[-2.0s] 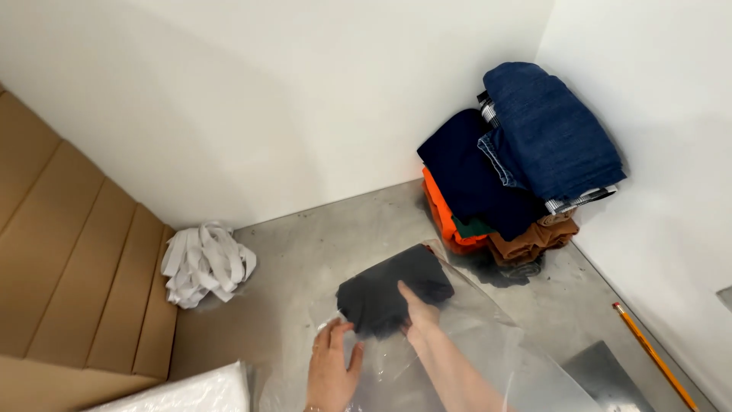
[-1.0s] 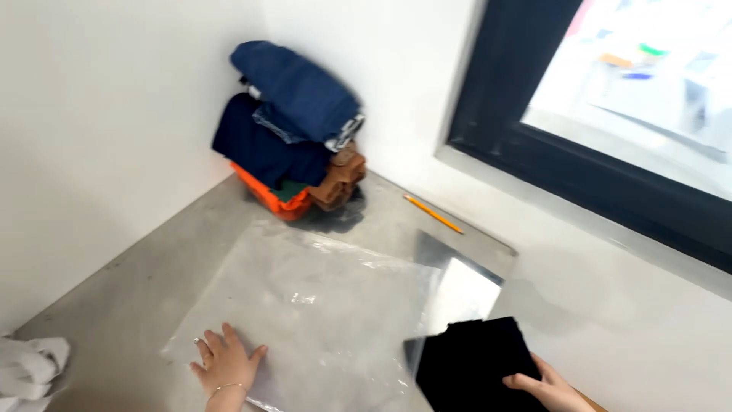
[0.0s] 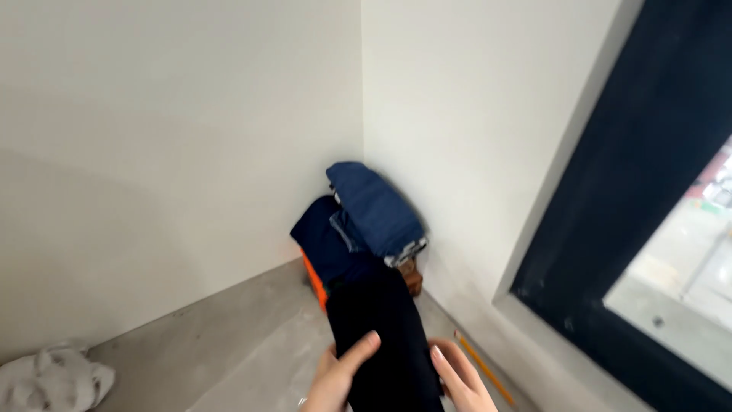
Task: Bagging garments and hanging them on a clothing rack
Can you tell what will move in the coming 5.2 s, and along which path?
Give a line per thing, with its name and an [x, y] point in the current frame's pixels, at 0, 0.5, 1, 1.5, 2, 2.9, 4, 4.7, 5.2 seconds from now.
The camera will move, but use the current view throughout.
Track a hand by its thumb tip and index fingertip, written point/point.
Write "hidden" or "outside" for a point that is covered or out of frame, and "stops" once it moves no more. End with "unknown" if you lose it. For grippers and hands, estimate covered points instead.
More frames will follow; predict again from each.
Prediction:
black garment: [381, 338] [373, 189] [377, 180] stops
clear plastic zip bag: [280, 378] [280, 378] [280, 378] [280, 378] outside outside outside outside outside
left hand: [376, 337]/[370, 332] [369, 171]/[343, 183] [362, 164]/[342, 180] [348, 262]/[346, 259] outside outside outside outside [375, 345]/[372, 334]
right hand: [433, 349]/[417, 352] [431, 243]/[416, 246] [420, 196]/[416, 193] [419, 216]/[418, 206] outside outside/[429, 373] outside outside/[451, 403] [403, 385]/[412, 381]

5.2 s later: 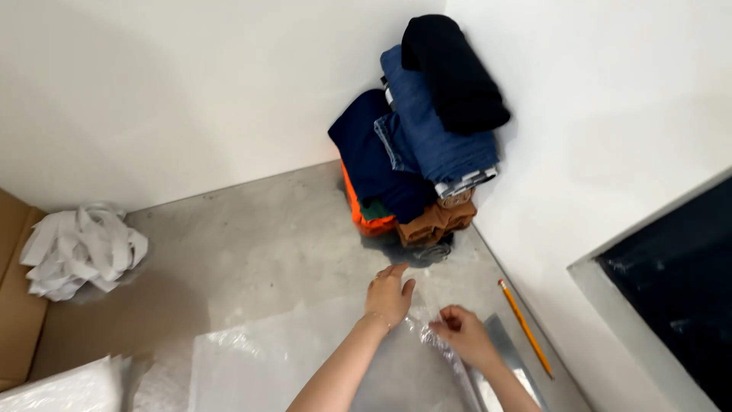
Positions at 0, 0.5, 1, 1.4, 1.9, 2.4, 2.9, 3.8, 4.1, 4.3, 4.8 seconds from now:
clear plastic zip bag: [326, 372] [332, 349] [329, 375] [338, 385] [336, 403] outside outside [397, 406] [396, 404] [393, 409] [390, 406]
left hand: [408, 282]/[406, 269] [416, 266]/[418, 271] [382, 243]/[387, 246] [346, 291]/[343, 277] outside outside outside [327, 326]/[321, 327] [356, 377]/[343, 341] outside/[368, 390] outside/[366, 381]
right hand: [429, 325]/[440, 324] [427, 271]/[425, 279] [482, 401]/[484, 411] outside outside outside outside outside outside outside outside/[408, 386]

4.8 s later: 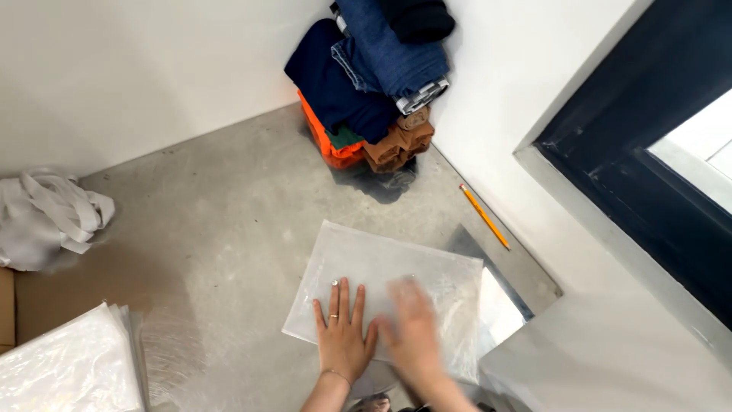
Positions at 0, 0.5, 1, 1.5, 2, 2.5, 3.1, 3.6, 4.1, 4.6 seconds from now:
clear plastic zip bag: [387, 300] [392, 303] [395, 298] [156, 383] outside outside hidden hidden hidden hidden
stack of clear plastic bags: [71, 366] [71, 366] [71, 366] [71, 366] [71, 366] [71, 366] outside [89, 409] [163, 352] [251, 254]
left hand: [377, 322]/[362, 287] [320, 312]/[303, 283] [314, 283]/[302, 294] outside outside outside outside outside unknown
right hand: [387, 315]/[398, 284] [457, 340]/[485, 316] [457, 308]/[470, 320] [270, 328]/[290, 329] [119, 378]/[140, 377] [119, 366]/[153, 368] [75, 377]/[140, 360] [96, 385]/[111, 374] [217, 326]/[229, 319] [289, 225]/[295, 224]

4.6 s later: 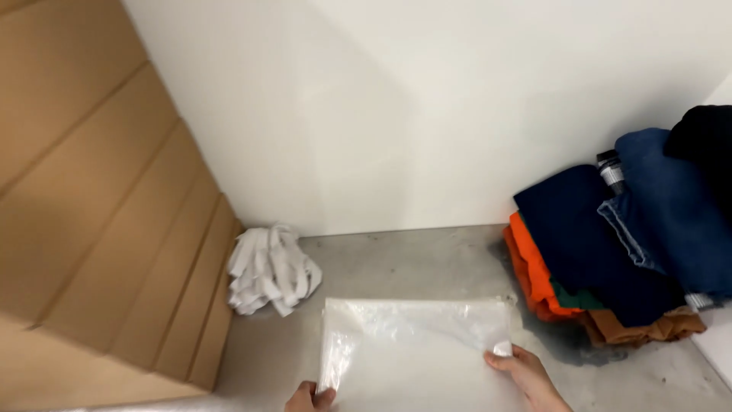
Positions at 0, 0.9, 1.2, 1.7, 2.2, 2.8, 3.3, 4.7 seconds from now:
stack of clear plastic bags: [417, 357] [438, 273] [438, 265] stops
left hand: [331, 391]/[320, 396] [365, 289]/[349, 290] [441, 313]/[428, 293] [376, 345]/[355, 313] outside outside outside [510, 315]/[506, 302]
right hand: [483, 354]/[485, 352] [495, 261]/[509, 234] [454, 312]/[454, 284] [531, 341]/[529, 311] outside outside outside outside

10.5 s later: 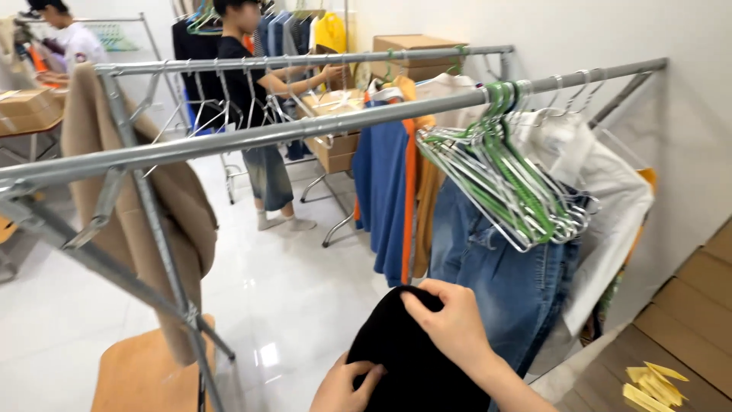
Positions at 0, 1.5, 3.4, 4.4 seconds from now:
black garment: [414, 357] [413, 249] [338, 290] [341, 323]
white wire hanger: hidden hidden [435, 301] [341, 272]
left hand: [383, 366]/[383, 370] [382, 223]/[392, 216] [412, 294]/[436, 264] [278, 290]/[251, 290]
right hand: [407, 293]/[420, 314] [531, 169]/[523, 179] unknown

